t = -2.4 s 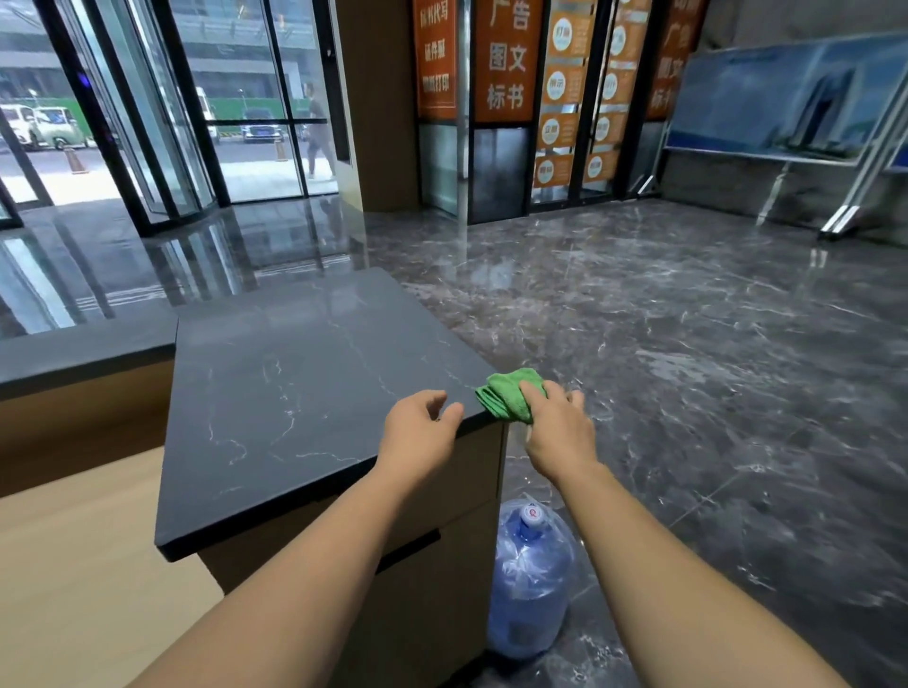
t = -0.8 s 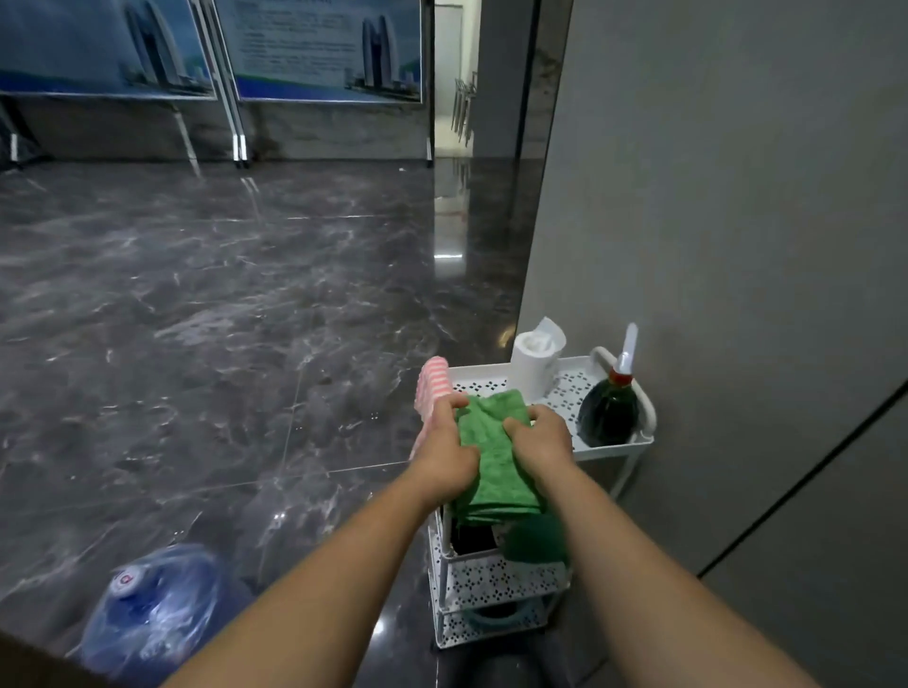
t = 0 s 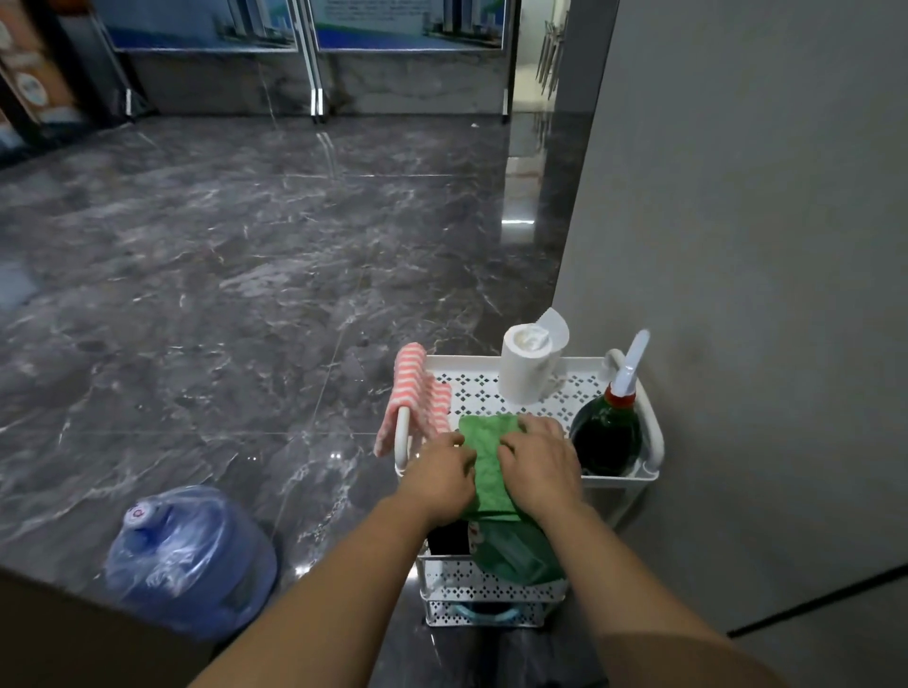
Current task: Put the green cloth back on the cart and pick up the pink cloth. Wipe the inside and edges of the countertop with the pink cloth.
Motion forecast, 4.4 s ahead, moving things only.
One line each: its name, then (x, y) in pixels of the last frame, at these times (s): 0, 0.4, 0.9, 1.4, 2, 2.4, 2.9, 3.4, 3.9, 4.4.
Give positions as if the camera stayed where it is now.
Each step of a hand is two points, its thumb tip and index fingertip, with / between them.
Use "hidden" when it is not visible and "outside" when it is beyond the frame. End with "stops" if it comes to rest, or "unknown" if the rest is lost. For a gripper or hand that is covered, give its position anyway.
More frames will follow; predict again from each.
green cloth: (490, 467) (491, 465) (511, 437) (511, 437) hidden hidden hidden hidden hidden hidden
pink and white striped cloth: (411, 394) (411, 394) (411, 388) (414, 386) (285, 332) (118, 431) outside hidden hidden hidden
left hand: (468, 463)/(468, 470) (464, 451)/(465, 463) (330, 383)/(349, 387) (311, 384)/(316, 394) (209, 339)/(250, 368) (33, 456)/(75, 460) outside unknown
right hand: (502, 442)/(500, 442) (505, 441)/(507, 467) (407, 379)/(421, 397) (416, 373)/(425, 371) (278, 308)/(269, 303) (85, 393)/(88, 394) outside unknown

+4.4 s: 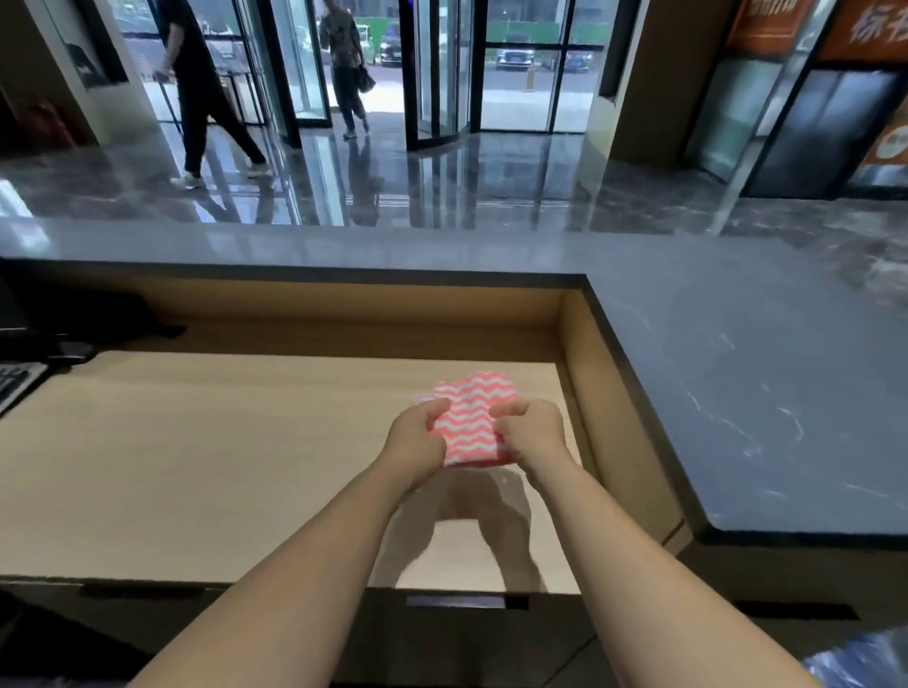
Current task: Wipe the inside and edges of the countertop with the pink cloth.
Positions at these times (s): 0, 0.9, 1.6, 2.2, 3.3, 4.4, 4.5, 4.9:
pink and white striped cloth: (471, 418) (459, 389) (434, 359) (479, 341) (407, 383) (436, 416) (484, 421) (491, 435)
left hand: (431, 447)/(445, 406) (406, 398)/(401, 358) (400, 397)/(389, 352) (396, 395)/(389, 347) (385, 421)/(378, 387) (374, 469)/(367, 416) (373, 471)/(366, 424) (372, 471)/(373, 424)
right hand: (499, 429)/(484, 413) (428, 393)/(443, 370) (407, 360)/(419, 357) (456, 352)/(472, 362) (378, 391)/(386, 367) (403, 425)/(413, 395) (453, 425)/(466, 398) (461, 433)/(481, 406)

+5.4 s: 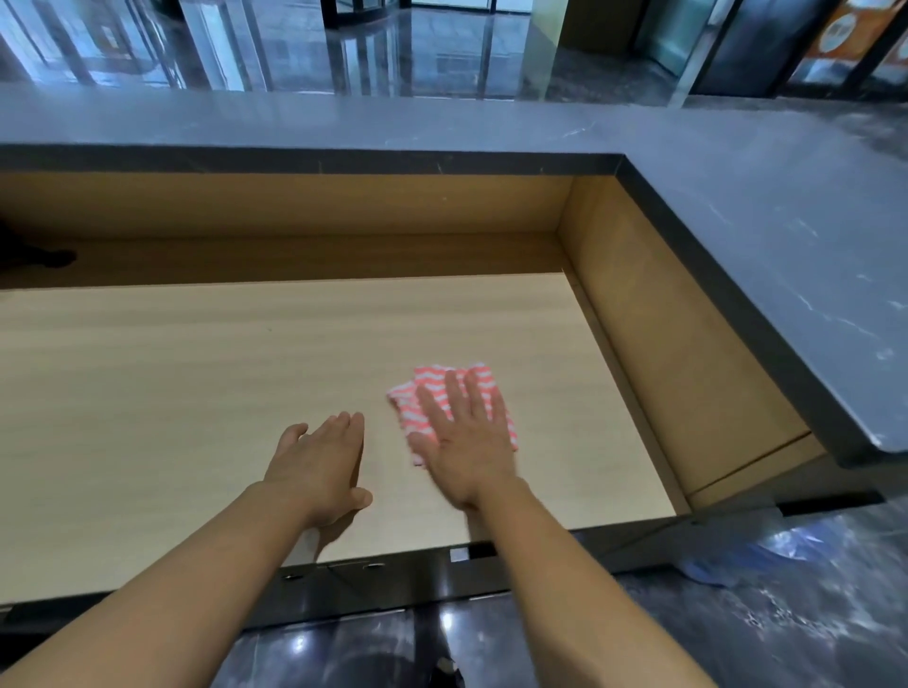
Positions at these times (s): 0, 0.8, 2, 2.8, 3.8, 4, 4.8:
pink and white striped cloth: (457, 410) (379, 476) (233, 506) (228, 438) (227, 405) (313, 373) (229, 340)
left hand: (374, 483)/(362, 404) (306, 543)/(318, 492) (163, 539)/(196, 465) (118, 490)/(161, 408) (151, 477)/(142, 472) (177, 452)/(165, 430) (191, 402)/(174, 317)
right hand: (411, 428)/(422, 382) (322, 501)/(342, 442) (167, 554)/(185, 484) (169, 459)/(198, 404) (171, 428)/(195, 376) (268, 389)/(289, 345) (178, 368)/(191, 323)

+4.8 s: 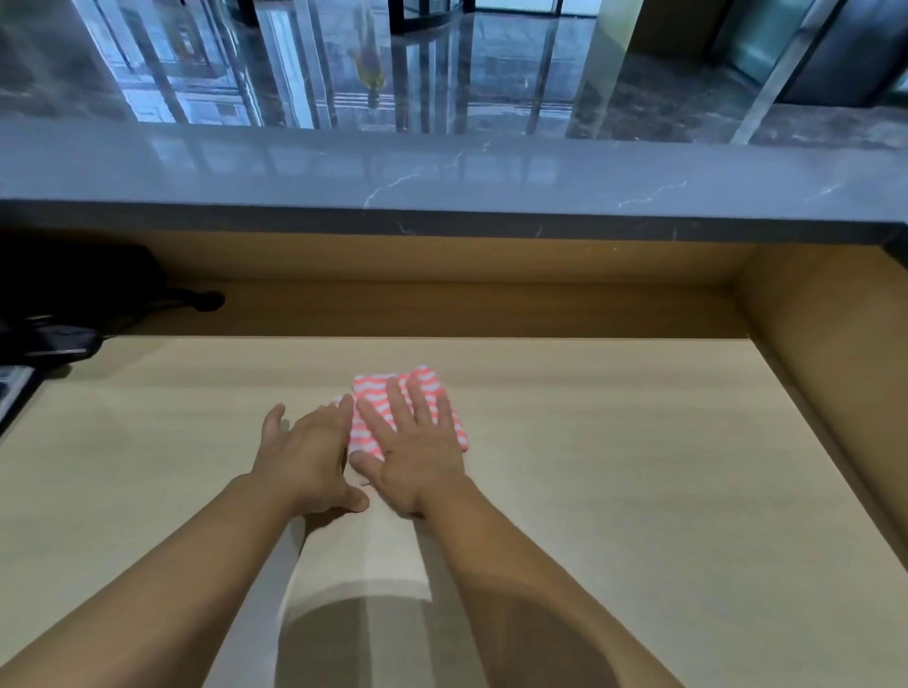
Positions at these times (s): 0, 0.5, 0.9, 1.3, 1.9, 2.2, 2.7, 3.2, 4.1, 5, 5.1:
pink and white striped cloth: (404, 414) (582, 365) (416, 354) (565, 318) (474, 305) (407, 307) (242, 369) (410, 358) (420, 446) (344, 567) (419, 561)
left hand: (376, 491)/(350, 387) (410, 455)/(374, 355) (399, 435)/(369, 340) (398, 434)/(374, 340) (392, 427)/(358, 342) (337, 449)/(295, 361) (282, 506)/(245, 405) (270, 583)/(232, 462) outside/(200, 597) outside/(153, 661) outside/(156, 665)
right hand: (357, 447)/(364, 392) (539, 359)/(564, 331) (373, 375)/(382, 333) (532, 329)/(550, 353) (440, 316)/(446, 302) (379, 331)/(392, 337) (207, 389)/(202, 356) (370, 365)/(387, 330) (382, 459)/(395, 413) (292, 593)/(311, 522) (368, 578)/(387, 512)

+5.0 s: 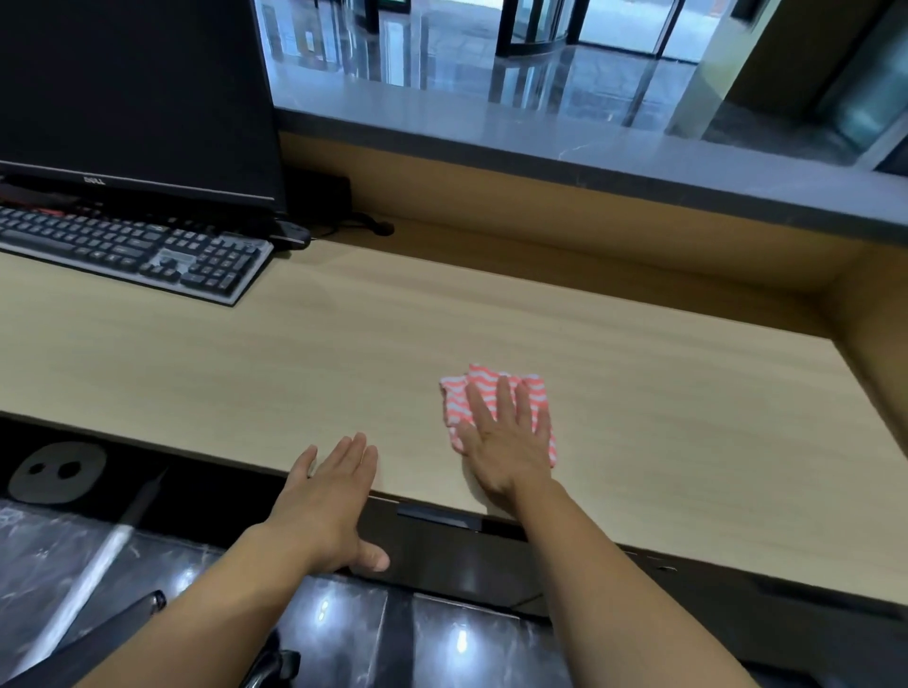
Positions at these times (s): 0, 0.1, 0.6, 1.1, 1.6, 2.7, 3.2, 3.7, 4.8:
pink and white striped cloth: (498, 411) (553, 421) (394, 437) (661, 498) (505, 463) (577, 426) (665, 313) (647, 156) (524, 123)
left hand: (394, 548)/(374, 431) (396, 550)/(378, 432) (385, 552)/(364, 423) (488, 560)/(471, 461) (447, 535)/(471, 486) (547, 469)/(549, 419) (608, 387)/(611, 334) (564, 235)/(564, 198) (474, 147)/(491, 140)
right hand: (463, 417)/(474, 379) (515, 422)/(529, 386) (359, 471)/(359, 419) (619, 502)/(630, 455) (465, 480)/(469, 432) (570, 443)/(552, 437) (698, 334)/(644, 298) (679, 175)/(642, 138) (502, 120)/(491, 103)

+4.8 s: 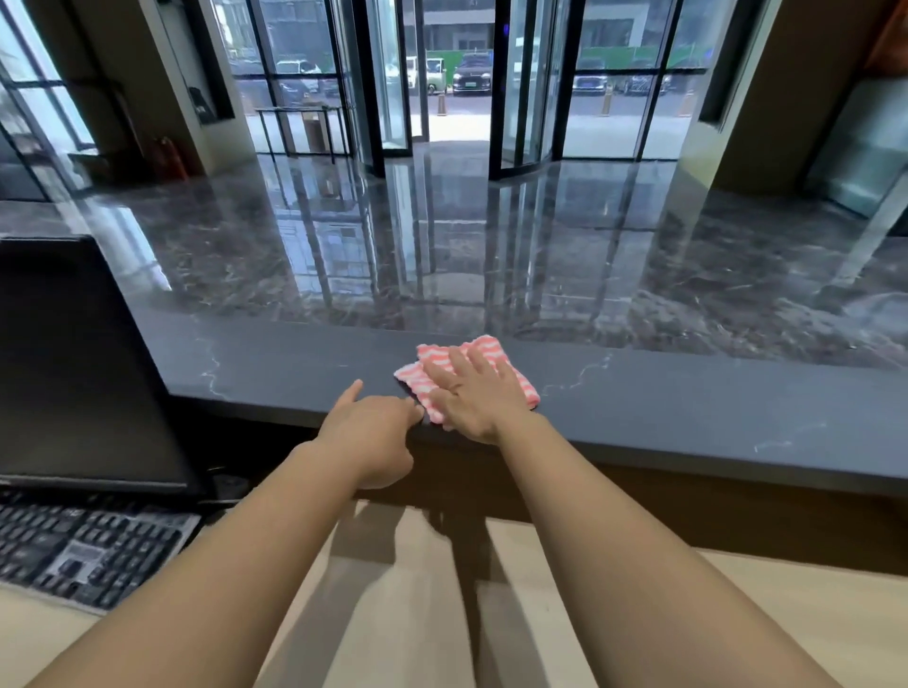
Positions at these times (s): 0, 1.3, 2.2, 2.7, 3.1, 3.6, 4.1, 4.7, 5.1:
pink and white striped cloth: (467, 377) (322, 348) (329, 370) (363, 381) (576, 397) (487, 377) (625, 365) (653, 400) (638, 418)
left hand: (397, 441)/(426, 410) (282, 439)/(325, 380) (250, 459)/(251, 382) (286, 464)/(292, 388) (407, 471)/(425, 403) (429, 468)/(451, 398) (517, 453)/(540, 391) (546, 469)/(562, 394) (559, 491)/(579, 414)
right hand: (438, 384)/(429, 355) (296, 357)/(287, 334) (283, 380)/(294, 347) (318, 390)/(325, 358) (530, 395)/(537, 364) (452, 384)/(445, 358) (592, 365)/(586, 337) (611, 399)/(610, 364) (599, 419)/(587, 382)

